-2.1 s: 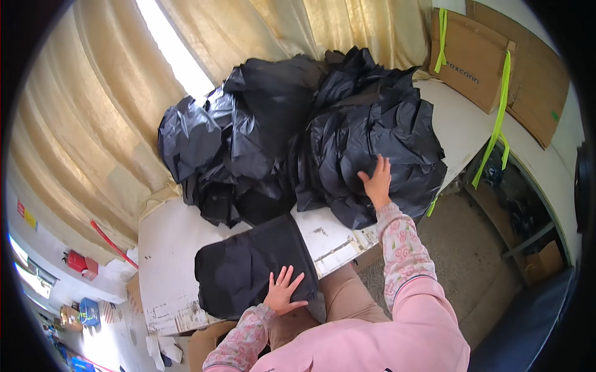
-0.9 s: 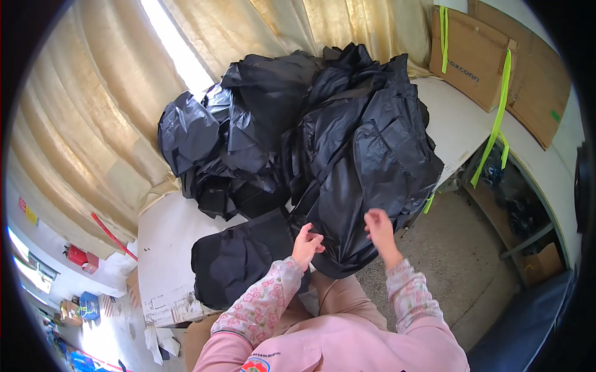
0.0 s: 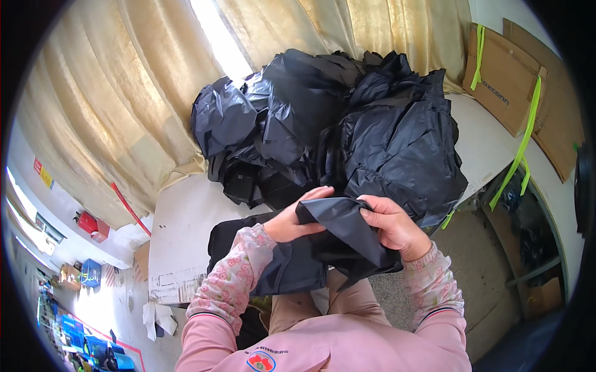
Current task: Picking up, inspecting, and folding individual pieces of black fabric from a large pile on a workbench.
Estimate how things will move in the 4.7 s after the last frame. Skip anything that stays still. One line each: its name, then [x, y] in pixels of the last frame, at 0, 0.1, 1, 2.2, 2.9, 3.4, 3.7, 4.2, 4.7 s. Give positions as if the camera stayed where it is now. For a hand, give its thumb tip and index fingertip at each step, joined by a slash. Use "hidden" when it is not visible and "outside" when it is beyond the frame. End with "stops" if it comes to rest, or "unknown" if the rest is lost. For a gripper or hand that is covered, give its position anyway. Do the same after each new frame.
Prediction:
black fabric piece with mesh panel: [349, 237] [351, 238] [306, 260] [292, 255] [289, 266] [289, 261] [303, 201] [277, 199] [280, 241]
left hand: [325, 231]/[334, 195] [326, 234]/[337, 208] [278, 221]/[298, 217] [241, 190]/[261, 197] [253, 198]/[264, 203] [257, 214]/[257, 217] [251, 270]/[268, 247] [290, 236]/[308, 231] [203, 242]/[216, 238]
right hand: [364, 211]/[352, 206] [366, 215]/[353, 207] [343, 218]/[344, 186] [349, 203]/[351, 192] [312, 241]/[318, 228] [325, 229]/[327, 218] [343, 144]/[344, 140] [323, 154]/[321, 151] [369, 182]/[371, 178]

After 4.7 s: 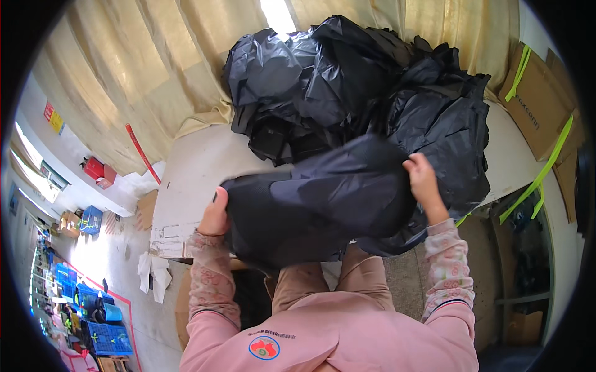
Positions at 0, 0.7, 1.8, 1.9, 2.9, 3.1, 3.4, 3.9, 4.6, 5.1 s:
black fabric piece with mesh panel: [317, 205] [265, 192] [282, 212] [281, 213] [296, 211] stops
black fabric piece with mesh panel: hidden hidden hidden hidden [384, 213] [387, 209] [389, 211] [396, 215] [388, 237] [347, 216]
left hand: [226, 195]/[239, 192] [187, 178]/[187, 179] [316, 267]/[328, 242] [317, 267]/[329, 242] [331, 258]/[335, 236] [338, 243]/[337, 221] [343, 206]/[329, 172] [364, 208]/[375, 175] [341, 266]/[355, 240] [321, 205]/[335, 187]
right hand: [408, 162]/[410, 159] [339, 189]/[343, 174] [334, 174]/[339, 181] [335, 175]/[339, 181] [394, 192]/[401, 181] [403, 183]/[403, 176] [405, 192]/[399, 189] [430, 163]/[423, 156] [419, 178]/[419, 173] [399, 196]/[403, 172]

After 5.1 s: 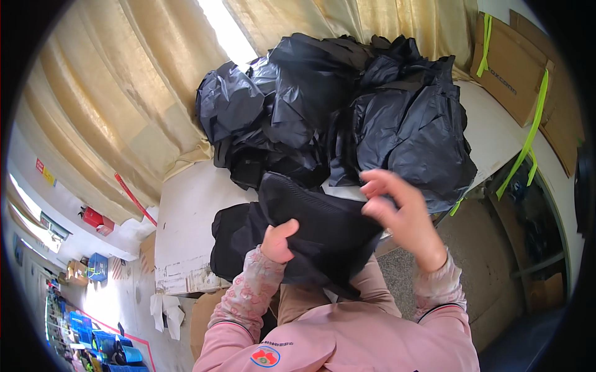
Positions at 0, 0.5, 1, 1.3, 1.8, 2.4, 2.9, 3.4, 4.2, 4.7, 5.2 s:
black fabric piece with mesh panel: [321, 232] [307, 239] [328, 183] [326, 180] [321, 219] [287, 228] [272, 238] [268, 237] [273, 240] [268, 236] [267, 235]
left hand: [295, 226]/[308, 206] [282, 205]/[285, 199] [324, 263]/[327, 244] [317, 228]/[340, 226] [291, 231]/[307, 236] [206, 214]/[212, 210] [282, 260]/[277, 236] [320, 286]/[330, 258] [227, 246]/[216, 245] [204, 250]/[202, 252] [313, 280]/[314, 250]
right hand: [366, 204]/[367, 180] [335, 229]/[333, 212] [377, 136]/[373, 132] [379, 140]/[365, 137] [369, 176]/[373, 172] [363, 183]/[363, 175] [320, 231]/[330, 223] [320, 166]/[324, 169] [317, 203]/[322, 203] [314, 193]/[320, 190] [306, 226]/[305, 207]

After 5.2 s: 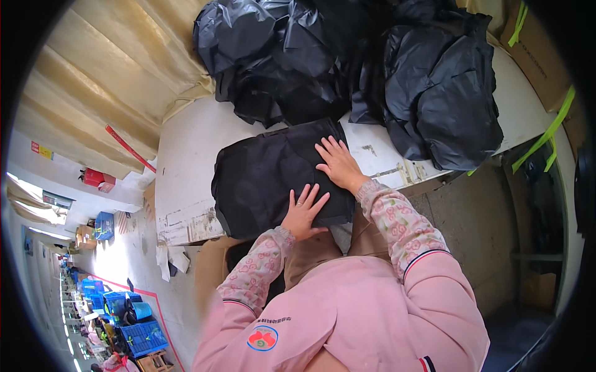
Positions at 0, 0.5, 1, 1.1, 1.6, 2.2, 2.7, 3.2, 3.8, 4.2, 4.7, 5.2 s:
black fabric piece with mesh panel: [279, 181] [312, 180] stops
black fabric piece with mesh panel: [454, 121] [454, 121] [445, 141] [422, 159] [414, 194] [398, 193] [405, 213] [359, 192] [353, 187] [358, 203] [399, 107] [344, 141]
left hand: [325, 230]/[328, 197] [321, 233]/[326, 198] [342, 177]/[339, 157] [355, 168]/[352, 154] [380, 244]/[406, 223] [338, 173]/[345, 145] [350, 227]/[359, 195] [334, 187]/[344, 156] [300, 139]/[314, 136] [314, 131]/[324, 129] [343, 232]/[349, 199] [354, 166]/[371, 158]
right hand: [320, 169]/[319, 147] [411, 152]/[417, 137] [399, 170]/[400, 168] [380, 191]/[380, 190] [416, 154]/[412, 158] [360, 206]/[363, 192] [442, 173]/[437, 149] [419, 145]/[418, 107] [388, 171]/[391, 148] [385, 183]/[396, 166] [444, 47]/[449, 53] [400, 80]/[396, 90]

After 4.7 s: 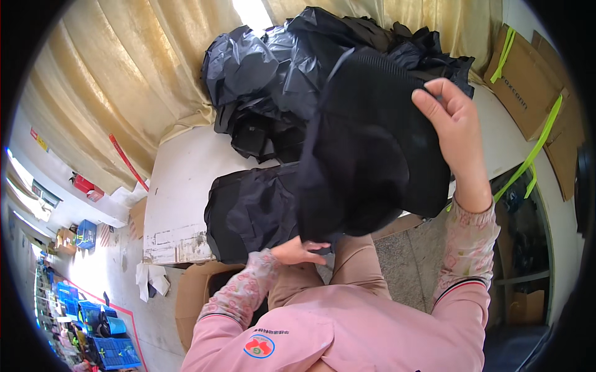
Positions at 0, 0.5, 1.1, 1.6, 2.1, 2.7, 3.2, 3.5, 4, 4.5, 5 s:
black fabric piece with mesh panel: [368, 149] [327, 175] [307, 167] [257, 205] [271, 209] stops
black fabric piece with mesh panel: hidden hidden hidden hidden hidden [418, 135] [418, 135] [426, 140] [398, 175] [392, 210] [401, 210]
left hand: [324, 260]/[330, 230] [335, 200]/[351, 193] [218, 189]/[226, 185] [194, 200]/[185, 191] [314, 264]/[324, 234] [312, 262]/[318, 233] [316, 229]/[318, 216] [332, 222]/[334, 211] [357, 213]/[355, 193] [351, 221]/[337, 172] [367, 199]/[359, 156]
right hand: [413, 98]/[418, 102] [377, 125]/[374, 133] [400, 169]/[396, 155] [324, 205]/[327, 186] [320, 173]/[325, 172] [384, 164]/[384, 157] [379, 151]/[388, 137] [380, 147]/[380, 139] [383, 205]/[392, 194] [382, 209]/[378, 198] [387, 221]/[388, 213]

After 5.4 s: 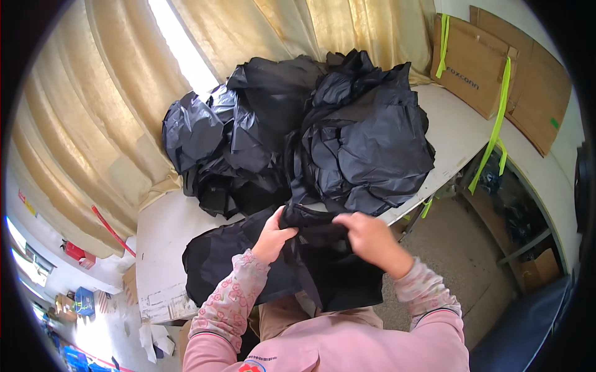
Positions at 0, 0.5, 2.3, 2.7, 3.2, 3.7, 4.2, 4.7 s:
black fabric piece with mesh panel: [331, 256] [340, 251] [319, 222] [299, 187] [299, 217] [268, 230] [222, 255] [239, 259]
left hand: [300, 231]/[300, 209] [306, 303]/[332, 271] [266, 231]/[267, 226] [297, 244]/[318, 238] [300, 230]/[320, 225] [185, 243]/[192, 232] [166, 263]/[159, 257] [292, 300]/[291, 271]
right hand: [350, 233]/[340, 224] [341, 188]/[337, 181] [331, 186]/[333, 182] [332, 123]/[328, 123] [339, 166]/[344, 164] [357, 198]/[351, 172] [286, 252]/[275, 229] [275, 229]/[274, 222]

